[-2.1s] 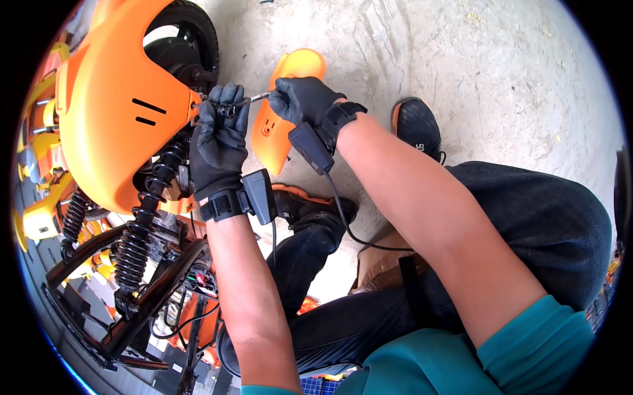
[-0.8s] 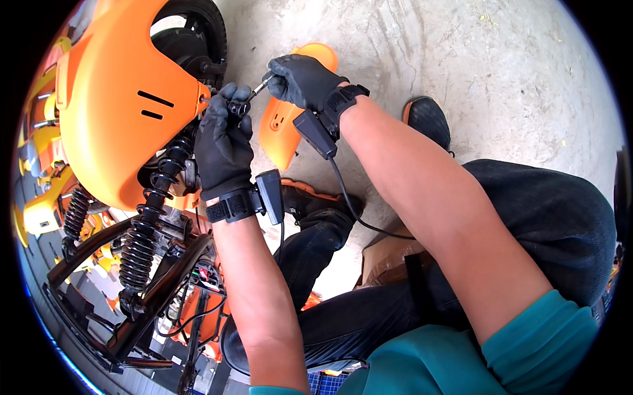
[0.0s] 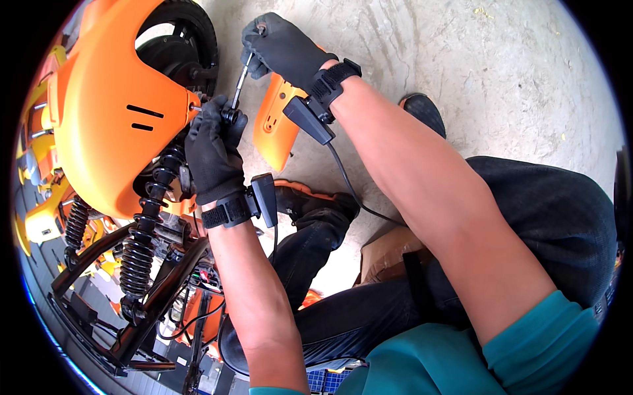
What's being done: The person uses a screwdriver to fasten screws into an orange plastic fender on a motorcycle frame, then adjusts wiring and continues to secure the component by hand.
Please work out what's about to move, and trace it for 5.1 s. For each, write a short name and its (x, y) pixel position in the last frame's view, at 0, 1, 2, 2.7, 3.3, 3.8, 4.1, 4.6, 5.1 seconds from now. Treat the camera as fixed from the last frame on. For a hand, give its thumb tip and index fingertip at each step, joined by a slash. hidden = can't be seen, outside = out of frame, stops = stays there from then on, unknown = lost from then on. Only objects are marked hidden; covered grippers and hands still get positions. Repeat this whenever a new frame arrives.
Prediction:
slim metal wrench: (243, 74) hidden (262, 97) (241, 59) (268, 67) (266, 93) (261, 104) (256, 107) (260, 102)
left hand: (221, 110)/(223, 99) (209, 98)/(221, 90) (202, 103)/(217, 89) (213, 110)/(218, 98) (202, 104)/(215, 92) (208, 105)/(219, 93) (205, 108)/(218, 94) (203, 107)/(214, 91) (231, 124)/(225, 113)
right hand: (249, 36)/(249, 39) outside (271, 98)/(275, 98) (240, 26)/(235, 19) (296, 25)/(290, 32) (270, 91)/(277, 93) (268, 110)/(277, 109) (266, 106)/(267, 113) (159, 100)/(143, 90)

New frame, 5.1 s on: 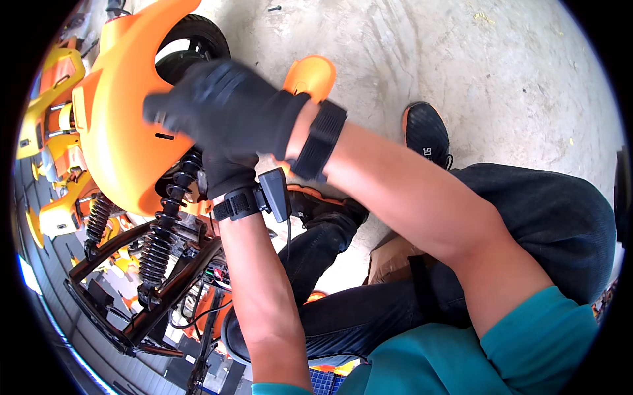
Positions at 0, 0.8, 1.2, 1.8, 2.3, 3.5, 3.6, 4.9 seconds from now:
slim metal wrench: (272, 113) (278, 106) (272, 114) (267, 92) (273, 100) (287, 80) (287, 80) (282, 95)
left hand: (245, 134)/(240, 123) (220, 115)/(229, 105) (217, 115)/(227, 104) (212, 116)/(225, 103) (228, 118)/(238, 110) (226, 113)/(238, 109) (227, 112)/(239, 109) (222, 110)/(234, 106)
right hand: (179, 115)/(164, 106) (297, 95)/(288, 101) (287, 111)/(285, 115) (282, 68)/(276, 82) (284, 81)/(279, 88) (286, 47)/(289, 53) (286, 47)/(289, 54) (303, 72)/(295, 79)

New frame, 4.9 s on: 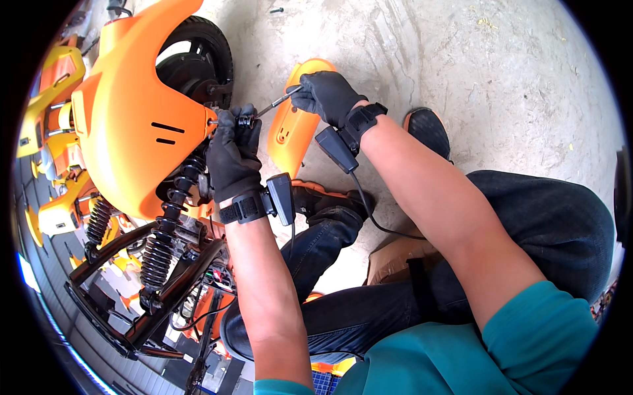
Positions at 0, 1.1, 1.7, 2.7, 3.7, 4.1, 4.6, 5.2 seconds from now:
slim metal wrench: (283, 99) (273, 121) hidden (277, 116) (274, 126) (274, 126) (271, 134) (273, 110)
right hand: (304, 76)/(295, 83) (285, 124)/(283, 125) (200, 103)/(187, 94) (295, 113)/(288, 116) (289, 129)/(283, 129) (290, 124)/(281, 127) (280, 132)/(273, 138) (289, 95)/(280, 103)

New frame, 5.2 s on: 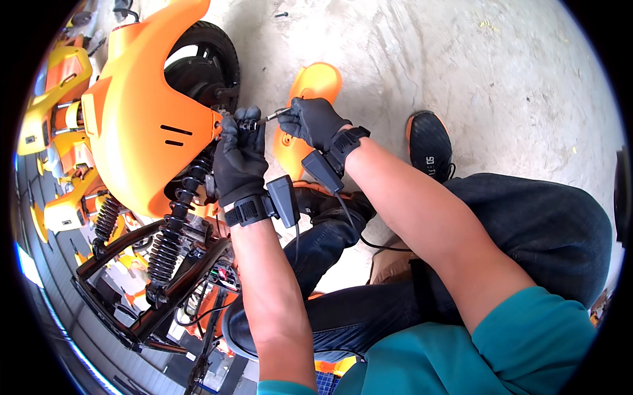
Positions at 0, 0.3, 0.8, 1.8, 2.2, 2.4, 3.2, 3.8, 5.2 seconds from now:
slim metal wrench: (279, 113) (278, 110) (280, 112) (284, 116) (281, 123) (280, 127) (267, 87) (197, 187) (279, 122)
left hand: (225, 123)/(236, 113) (242, 129)/(246, 119) (243, 124)/(249, 118) (226, 118)/(236, 110) stops
right hand: (294, 98)/(286, 106) (291, 89)/(284, 97) (202, 157)/(193, 152) (301, 109)/(295, 114) (292, 128)/(291, 127) (291, 124)/(286, 127) (281, 60)/(279, 49) (209, 156)/(203, 156) (289, 114)/(285, 121)

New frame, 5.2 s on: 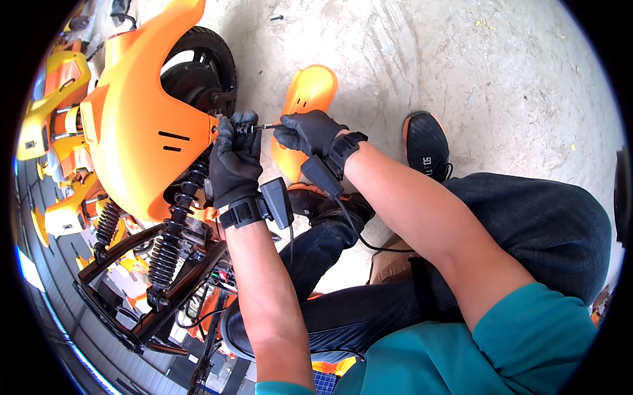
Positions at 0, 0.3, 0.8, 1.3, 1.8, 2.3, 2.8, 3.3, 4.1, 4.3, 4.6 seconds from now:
slim metal wrench: (275, 125) (274, 126) (254, 90) (235, 82) (281, 118) (279, 121) (277, 127) (279, 134) (285, 151) stops
left hand: (224, 125)/(233, 117) (223, 126)/(233, 117) (228, 126)/(238, 124) (232, 128)/(239, 120) (223, 124)/(234, 116) (222, 125)/(234, 116) (221, 125)/(233, 116) (226, 127)/(235, 117) (224, 125)/(240, 116) (227, 126)/(237, 111) (237, 134)/(241, 126)
right hand: (285, 118)/(281, 125) (283, 116)/(280, 122) (254, 72)/(247, 55) (236, 54)/(229, 44) (302, 102)/(291, 110) (293, 115)/(288, 119) (285, 116)/(279, 123) (224, 93)/(207, 85) (243, 118)/(258, 146) (244, 129)/(249, 124) (244, 137)/(247, 124)

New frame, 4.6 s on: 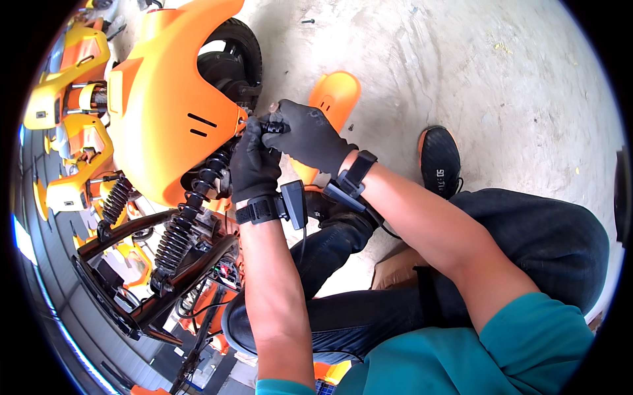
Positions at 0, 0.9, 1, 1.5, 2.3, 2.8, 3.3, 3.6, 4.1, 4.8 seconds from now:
slim metal wrench: (305, 149) (299, 144) (290, 118) (302, 133) (305, 149) (307, 159) (307, 158) (295, 131) (295, 137) (296, 137)
right hand: (269, 134)/(273, 122) (271, 122)/(268, 130) (270, 135)/(269, 124) (277, 123)/(275, 120) (267, 126)/(271, 122) (272, 121)/(274, 137) (271, 130)/(275, 142) (270, 129)/(273, 128) (270, 128)/(268, 125) (272, 124)/(274, 126)

